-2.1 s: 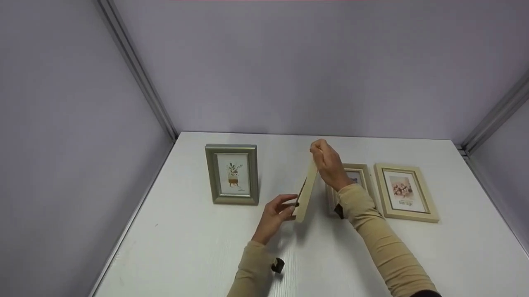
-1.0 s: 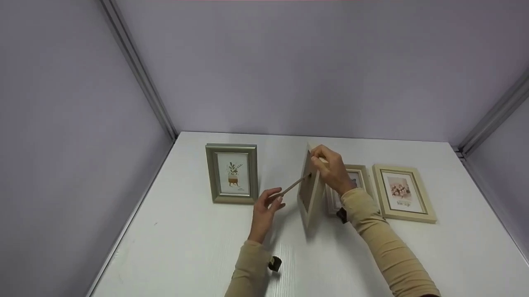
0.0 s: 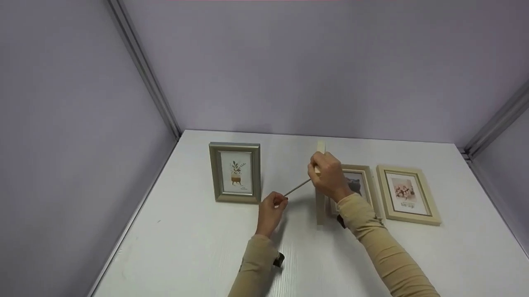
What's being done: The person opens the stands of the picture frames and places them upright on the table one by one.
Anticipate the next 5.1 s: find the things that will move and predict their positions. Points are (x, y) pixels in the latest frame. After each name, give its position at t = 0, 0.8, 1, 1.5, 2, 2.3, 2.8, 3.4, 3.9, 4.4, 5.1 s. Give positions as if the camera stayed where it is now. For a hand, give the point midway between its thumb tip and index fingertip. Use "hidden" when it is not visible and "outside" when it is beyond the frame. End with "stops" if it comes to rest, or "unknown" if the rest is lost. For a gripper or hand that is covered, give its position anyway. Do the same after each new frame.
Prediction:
cream picture frame with plant print: (321, 184) (312, 186) (310, 185) (308, 183) (306, 185) (305, 186) (303, 183) (299, 180) stops
left hand: (286, 201) (292, 201) (290, 201) (288, 196) (295, 209) (288, 206) (280, 197) stops
right hand: (311, 166) (286, 177) (284, 179) (292, 172) (287, 170) (287, 165) (318, 177) (316, 190) (314, 193) (314, 193) (325, 189)

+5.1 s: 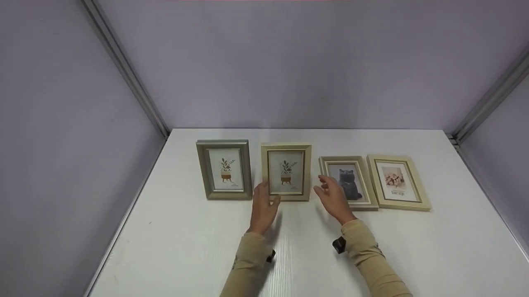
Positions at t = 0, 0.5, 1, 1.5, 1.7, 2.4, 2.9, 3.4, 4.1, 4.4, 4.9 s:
beige picture frame with cat photo: (347, 182) (347, 182) (347, 182) (347, 182) (347, 182) (346, 182) (347, 188) (348, 193) (348, 197) (353, 198) (361, 196)
left hand: (272, 188) (291, 191) (311, 198) (322, 201) (328, 201) (334, 203) (326, 201) (332, 207) (332, 208) (333, 210) (338, 211)
right hand: (315, 182) (331, 179) (342, 183) (352, 187) (354, 190) (357, 192) (359, 195) (361, 198) (362, 188) (358, 168) (350, 156)

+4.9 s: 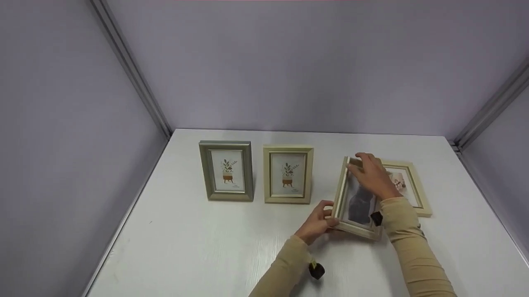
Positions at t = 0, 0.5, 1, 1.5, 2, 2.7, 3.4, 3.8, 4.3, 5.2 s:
left hand: (339, 214) (340, 217) (342, 217) (342, 215) (341, 215) (344, 214) (341, 212) (341, 215) (343, 217) (323, 201)
right hand: (352, 159) (346, 157) (352, 158) (354, 157) (354, 156) (357, 155) (359, 163) (365, 170) stops

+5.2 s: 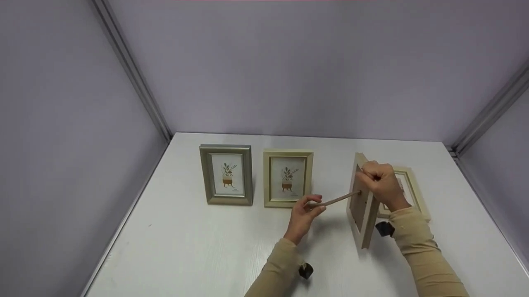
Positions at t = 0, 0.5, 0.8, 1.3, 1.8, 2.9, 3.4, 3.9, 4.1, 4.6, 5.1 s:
left hand: (323, 205) (322, 211) (327, 212) (335, 220) (337, 228) (336, 216) (332, 212) (351, 234) (352, 231) (349, 225) (351, 225)
right hand: (367, 178) (363, 180) (355, 184) (352, 185) (353, 184) (336, 186) (332, 186) (332, 185) (332, 184) (329, 181) (375, 165)

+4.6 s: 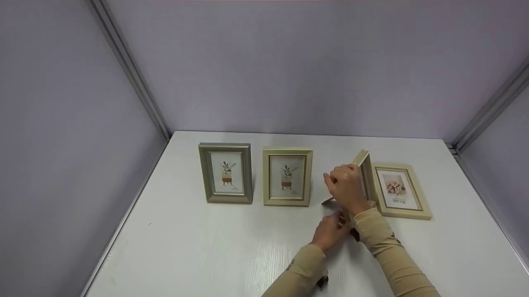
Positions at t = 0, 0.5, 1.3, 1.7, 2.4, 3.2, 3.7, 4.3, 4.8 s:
beige picture frame with cat photo: (357, 193) (358, 193) (353, 192) (347, 187) (348, 182) stops
left hand: (349, 223) (351, 222) (343, 220) (330, 211) (325, 206) (326, 211) (327, 211) (335, 220) (336, 225)
right hand: (328, 179) (375, 163) (368, 189) (367, 192) (368, 198) (363, 198) (367, 198) (390, 193) (393, 190)

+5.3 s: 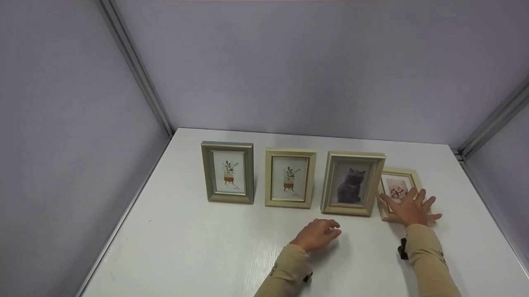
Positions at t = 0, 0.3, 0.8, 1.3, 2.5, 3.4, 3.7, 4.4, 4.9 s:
cream picture frame with pink flower print: (402, 195) (401, 195) (401, 195) (404, 197) (406, 206) (406, 209) (414, 213) (413, 204) (411, 212)
left hand: (339, 231) (343, 231) (368, 232) (374, 233) (395, 227) (400, 228) (402, 226) (397, 226) (397, 235)
right hand: (397, 193) (392, 196) (390, 201) (394, 204) unknown

